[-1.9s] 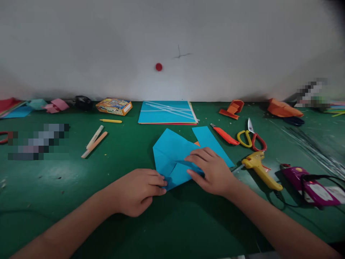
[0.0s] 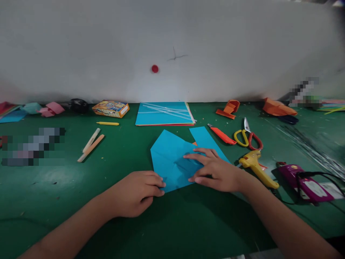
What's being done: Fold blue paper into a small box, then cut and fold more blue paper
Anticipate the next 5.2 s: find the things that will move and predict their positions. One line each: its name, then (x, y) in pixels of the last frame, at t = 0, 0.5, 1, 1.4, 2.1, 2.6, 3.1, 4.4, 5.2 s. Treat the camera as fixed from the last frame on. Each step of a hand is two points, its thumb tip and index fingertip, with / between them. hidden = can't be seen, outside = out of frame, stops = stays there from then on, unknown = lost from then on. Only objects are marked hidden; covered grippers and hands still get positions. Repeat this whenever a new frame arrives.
folded blue origami paper: (174, 160) (174, 162) (175, 162) (176, 164) (174, 171) (172, 168) stops
left hand: (153, 194)/(166, 197) (152, 193)/(165, 197) (144, 187)/(153, 195) (154, 186)/(160, 183) (157, 175)/(160, 155) (156, 176)/(161, 159) (162, 184)/(164, 163) (164, 189)/(165, 164) (161, 191)/(171, 176)
right hand: (194, 183)/(189, 183) (187, 189)/(182, 190) (203, 173)/(196, 171) (209, 174)/(190, 161) (189, 190)/(179, 185) (182, 186)/(184, 190) (179, 175)/(180, 175) (177, 170)/(170, 166) (177, 170)/(171, 166)

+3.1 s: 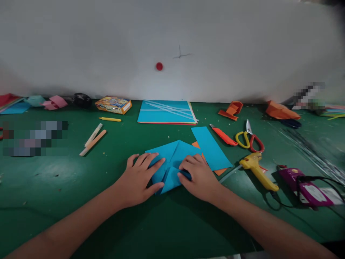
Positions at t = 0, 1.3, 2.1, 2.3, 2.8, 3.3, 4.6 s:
left hand: (162, 182)/(165, 161) (164, 186)/(165, 162) (161, 188)/(172, 174) (160, 190)/(171, 174) (160, 192)/(171, 174) (161, 197)/(171, 174) (159, 192)/(168, 176)
right hand: (179, 173)/(180, 173) (178, 169)/(171, 164) (178, 169)/(172, 163) (177, 169)/(172, 164) (178, 169)/(172, 164) (178, 168)/(173, 164) (172, 199)/(161, 188)

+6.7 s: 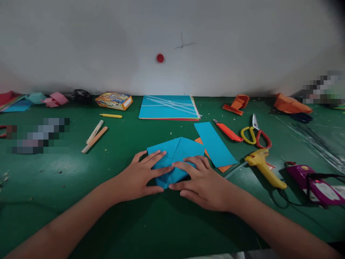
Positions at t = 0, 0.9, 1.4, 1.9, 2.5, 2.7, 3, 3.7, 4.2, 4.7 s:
folded blue origami paper: (174, 160) (176, 161) (176, 165) (178, 165) (169, 165) (164, 165) (161, 169) (169, 161) (170, 160) (170, 158)
left hand: (162, 190)/(172, 170) (162, 188)/(173, 169) (158, 189)/(172, 170) (151, 186)/(171, 172) (148, 165)/(162, 164) (149, 161)/(160, 154) (149, 162)/(160, 154) (153, 173)/(166, 169) (160, 181)/(168, 163) (159, 176)/(170, 170)
right hand: (181, 193)/(171, 189) (205, 168)/(202, 177) (211, 158)/(205, 155) (209, 162)/(198, 150) (200, 182)/(186, 173) (189, 185)/(177, 182) (176, 195)/(168, 188) (182, 179)/(179, 181) (186, 170)/(184, 173) (187, 166)/(186, 169)

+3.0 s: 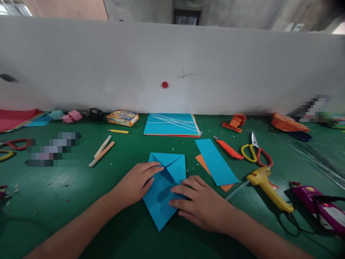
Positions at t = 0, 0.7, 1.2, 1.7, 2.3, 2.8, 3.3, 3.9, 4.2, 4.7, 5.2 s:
folded blue origami paper: (164, 186) (172, 177) (173, 177) stops
left hand: (153, 178)/(164, 169) (156, 189)/(169, 185) (163, 198)/(171, 179) (162, 193)/(173, 187) (163, 193)/(172, 187) (161, 193)/(171, 190) (157, 193)/(166, 191) (154, 198)/(165, 195) (152, 196)/(165, 196) (159, 199)/(168, 194) (158, 200)/(168, 197)
right hand: (179, 215)/(170, 206) (185, 197)/(182, 198) (189, 188)/(187, 190) (190, 183)/(189, 186) (184, 195)/(176, 187) (185, 193)/(176, 186) (186, 194)/(176, 185) (186, 194)/(176, 186) (186, 194)/(176, 186) (185, 194)/(176, 181) (182, 209)/(171, 193)

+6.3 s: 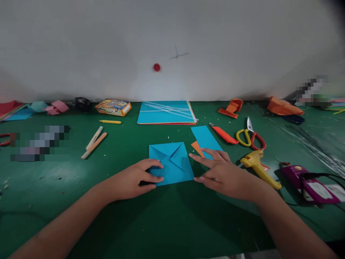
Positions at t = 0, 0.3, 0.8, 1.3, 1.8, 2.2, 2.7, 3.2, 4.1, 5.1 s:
folded blue origami paper: (170, 163) (171, 163) (176, 174) (174, 171) (172, 170) (172, 169) (173, 171) (171, 166) (171, 165) (169, 158)
left hand: (153, 186)/(165, 182) (153, 186)/(164, 182) (159, 203)/(168, 192) (158, 191)/(168, 190) (158, 183)/(168, 181) (157, 185)/(166, 182) (155, 185)/(165, 184) (156, 178)/(162, 177) (155, 170)/(160, 160) (151, 161)/(160, 162)
right hand: (199, 181)/(207, 190) (203, 170)/(198, 175) (186, 185)/(176, 164) (185, 188)/(174, 165) (188, 195)/(175, 166) (189, 197)/(173, 174) (190, 194)/(173, 185) (188, 187)/(178, 180) (190, 168)/(182, 162) (185, 160)/(179, 154)

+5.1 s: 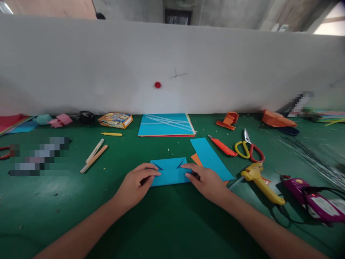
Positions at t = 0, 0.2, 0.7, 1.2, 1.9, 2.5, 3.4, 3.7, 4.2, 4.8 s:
left hand: (152, 175)/(161, 176) (156, 178)/(163, 175) (159, 190)/(172, 185) (161, 201)/(172, 187) (163, 221)/(174, 186) (168, 226)/(172, 185) (158, 190)/(164, 177) (158, 190)/(163, 180) (156, 200)/(166, 183) (154, 209)/(165, 186)
right hand: (187, 174)/(181, 167) (186, 174)/(181, 168) (187, 174)/(181, 166) (184, 186)/(175, 174) (183, 193)/(176, 173) (181, 202)/(175, 175) (178, 222)/(168, 190) stops

